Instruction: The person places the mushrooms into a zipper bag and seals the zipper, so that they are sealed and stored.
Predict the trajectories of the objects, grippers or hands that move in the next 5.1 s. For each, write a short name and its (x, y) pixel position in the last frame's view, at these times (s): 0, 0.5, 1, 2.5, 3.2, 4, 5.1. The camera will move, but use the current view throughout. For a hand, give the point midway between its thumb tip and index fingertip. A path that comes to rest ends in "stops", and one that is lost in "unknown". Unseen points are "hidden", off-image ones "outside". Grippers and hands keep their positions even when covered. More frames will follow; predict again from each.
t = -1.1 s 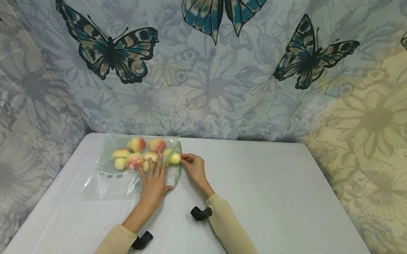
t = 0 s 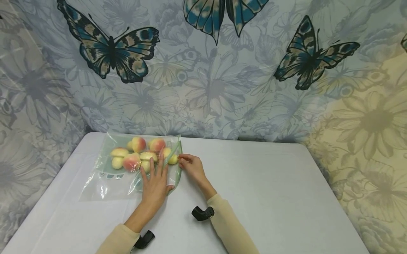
clear zipper bag of mushrooms: (134, 167) (135, 167) (135, 167) (147, 172) stops
left hand: (175, 177) (176, 175) (174, 173) (195, 152) (189, 133) (189, 139) (189, 140)
right hand: (185, 159) (186, 158) (192, 156) (201, 149) (194, 140) (193, 142) (195, 151)

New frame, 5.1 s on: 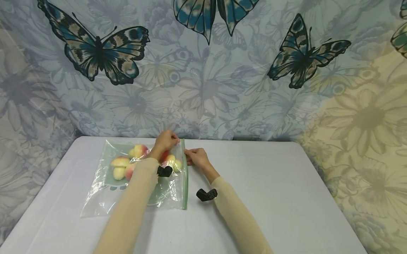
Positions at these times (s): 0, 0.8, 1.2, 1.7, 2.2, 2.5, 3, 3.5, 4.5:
right hand: (189, 153) (191, 162) (191, 168) (194, 176) (198, 192) (200, 202) (202, 205) (202, 186) unknown

